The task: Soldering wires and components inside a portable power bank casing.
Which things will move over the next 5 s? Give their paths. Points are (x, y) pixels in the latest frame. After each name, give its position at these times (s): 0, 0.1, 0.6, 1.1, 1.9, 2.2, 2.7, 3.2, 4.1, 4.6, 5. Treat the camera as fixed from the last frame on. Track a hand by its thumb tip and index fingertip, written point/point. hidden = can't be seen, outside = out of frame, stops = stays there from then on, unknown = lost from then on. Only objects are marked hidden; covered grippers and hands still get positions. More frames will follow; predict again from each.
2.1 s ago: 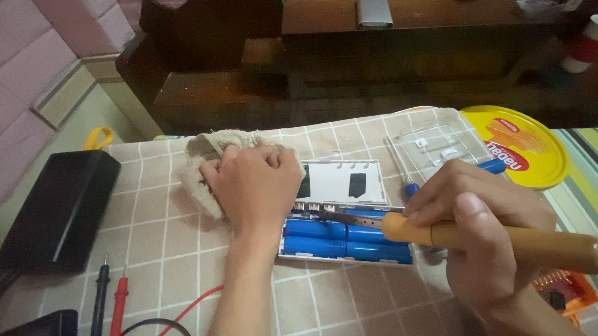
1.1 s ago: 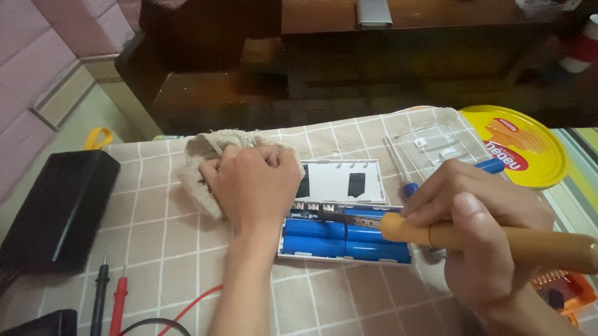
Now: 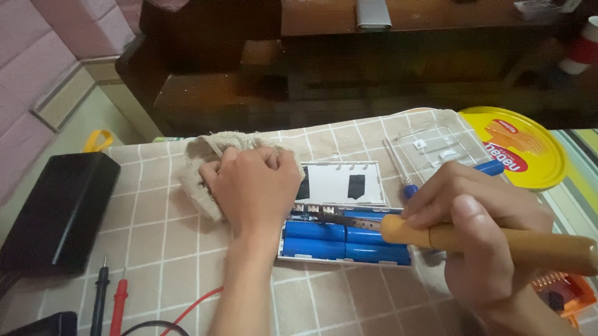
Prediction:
right hand: (458, 197)/(416, 229) (454, 199)/(417, 226) (454, 196)/(415, 227) (453, 204)/(415, 230) (456, 199)/(414, 229) (454, 205)/(417, 230) (454, 200)/(420, 232) (457, 198)/(420, 232) (455, 195)/(415, 232) (454, 199)/(415, 241) (451, 195)/(412, 244)

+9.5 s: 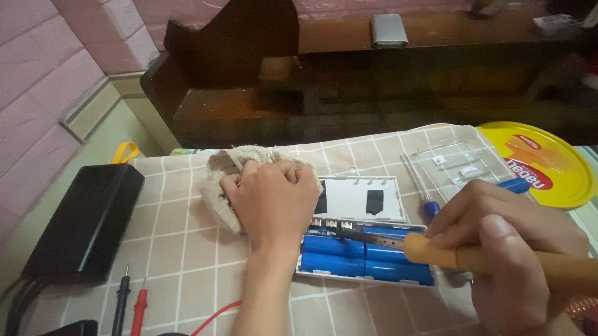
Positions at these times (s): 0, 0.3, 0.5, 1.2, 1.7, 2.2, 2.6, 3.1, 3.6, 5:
right hand: (481, 209)/(443, 257) (482, 213)/(445, 262) (482, 216)/(446, 263) (485, 225)/(443, 260) stops

